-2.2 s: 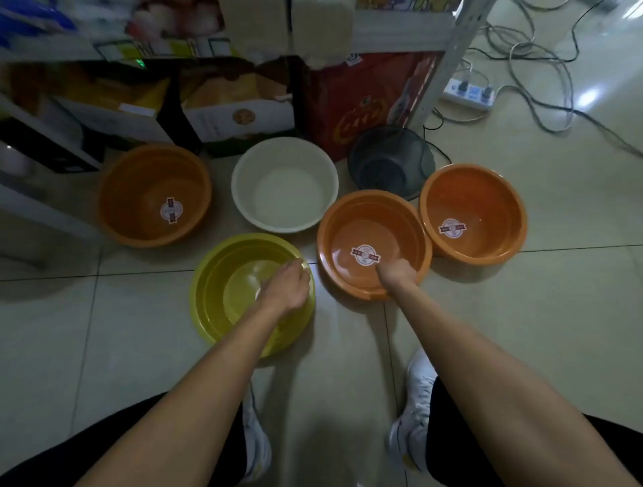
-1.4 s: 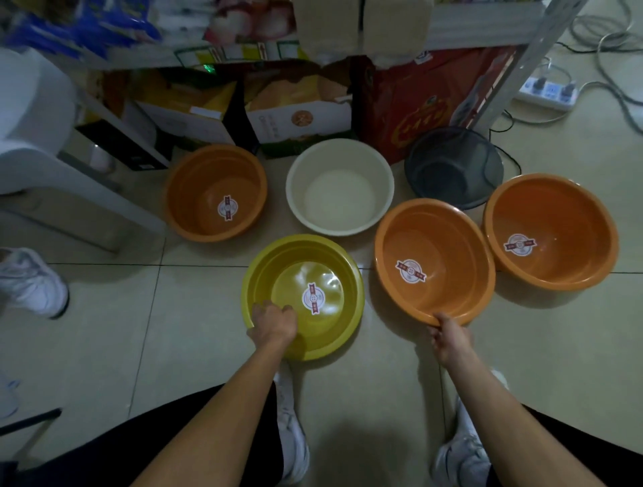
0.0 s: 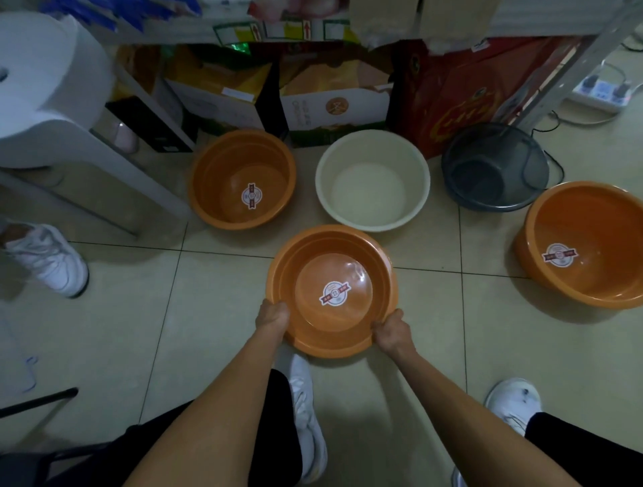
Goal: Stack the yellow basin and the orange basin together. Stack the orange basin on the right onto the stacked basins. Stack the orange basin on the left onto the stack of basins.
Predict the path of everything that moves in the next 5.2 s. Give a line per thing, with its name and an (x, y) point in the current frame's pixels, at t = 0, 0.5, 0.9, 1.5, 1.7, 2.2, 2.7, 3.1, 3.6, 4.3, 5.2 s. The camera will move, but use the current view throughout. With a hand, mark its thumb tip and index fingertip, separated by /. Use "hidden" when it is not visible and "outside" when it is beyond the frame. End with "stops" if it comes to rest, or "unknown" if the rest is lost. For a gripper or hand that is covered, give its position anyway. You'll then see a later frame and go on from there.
orange plastic basin: (332, 291) (395, 288) (424, 283) (445, 275) (439, 276) (423, 307) hidden hidden hidden hidden hidden
orange plastic basin: (589, 244) (589, 244) (589, 244) (599, 235) (618, 216) (496, 236) (445, 274) (432, 271) (414, 272) (407, 276) (408, 280)
left hand: (279, 305)/(280, 308) (349, 299)/(351, 299) (371, 298)/(380, 293) (395, 281)/(401, 268) (395, 279)/(400, 274) (386, 254)/(376, 268) (392, 280)/(382, 278) (390, 294)/(369, 287) (366, 297)/(346, 294) (292, 201)/(292, 220) (240, 216)/(233, 219)
right hand: (377, 317)/(392, 318) (437, 320)/(441, 335) (564, 294)/(551, 310) (567, 289)/(579, 285) (582, 283)/(597, 281) (536, 295)/(533, 295) (494, 312)/(482, 314) (481, 302)/(487, 310) (465, 289)/(477, 282) (460, 272)/(469, 276) (459, 285)/(458, 288)

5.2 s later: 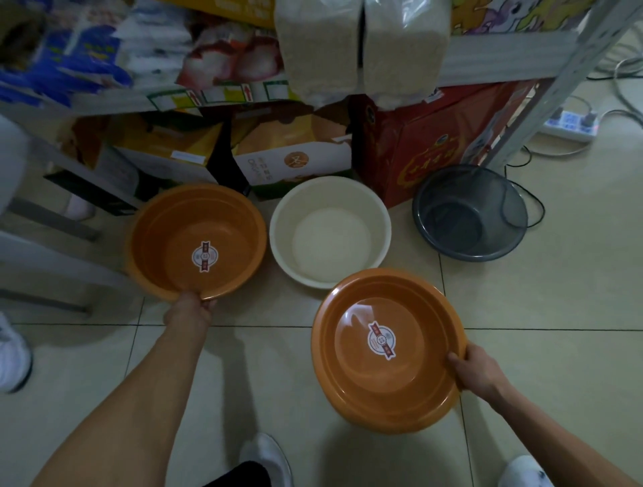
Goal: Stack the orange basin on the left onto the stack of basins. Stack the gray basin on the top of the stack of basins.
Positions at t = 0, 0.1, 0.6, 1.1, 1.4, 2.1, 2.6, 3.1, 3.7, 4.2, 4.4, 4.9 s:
orange plastic basin: (389, 349) (388, 351) (386, 367) hidden hidden hidden hidden hidden hidden hidden hidden hidden
orange plastic basin: (197, 242) (191, 235) (308, 269) (386, 355) (383, 352) (398, 389) (351, 243) (329, 229) (335, 232) (341, 236) (346, 240) (389, 328)
translucent gray basin: (469, 213) (469, 213) (469, 213) (469, 213) (469, 213) (469, 213) (469, 213) (469, 213) (469, 213) (475, 210) (493, 221) (428, 246)
left hand: (196, 287)/(191, 288) (201, 281)/(193, 283) (281, 349)/(272, 344) (333, 390)/(324, 390) (316, 372)/(321, 377) (326, 406)/(329, 401) (271, 267)/(277, 260) (271, 230)/(258, 228) (302, 271)/(291, 260) (308, 276)/(299, 264) (315, 279)/(306, 267) (365, 350)/(353, 335)
right hand: (448, 351)/(447, 353) (446, 356)/(449, 357) (441, 352)/(432, 381) (495, 341)/(455, 363) (455, 356)/(448, 368) (480, 414)/(475, 411) (439, 265)/(433, 255) (393, 230)/(389, 234) (469, 250)/(469, 260) (465, 246)/(472, 252) (498, 244)/(495, 249) (465, 303)/(464, 301)

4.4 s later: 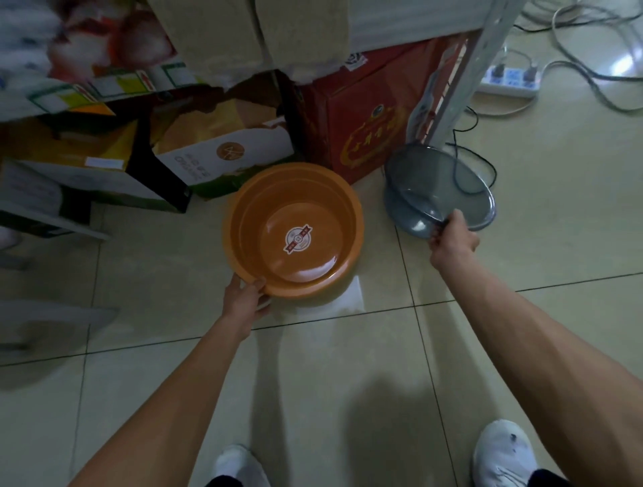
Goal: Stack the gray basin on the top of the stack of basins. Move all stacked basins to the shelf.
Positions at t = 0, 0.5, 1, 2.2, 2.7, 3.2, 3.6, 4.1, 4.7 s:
orange plastic basin: (294, 231) (343, 319) (353, 330) (326, 214) hidden hidden hidden hidden hidden
translucent gray basin: (438, 192) (365, 228) (351, 329) (326, 210) hidden hidden hidden hidden hidden
left hand: (265, 278)/(255, 266) (320, 346)/(308, 332) (278, 338)/(305, 362) (183, 293)/(148, 319) unknown
right hand: (447, 214)/(445, 220) (414, 283)/(411, 281) (406, 361)/(408, 381) (466, 237)/(465, 215) unknown

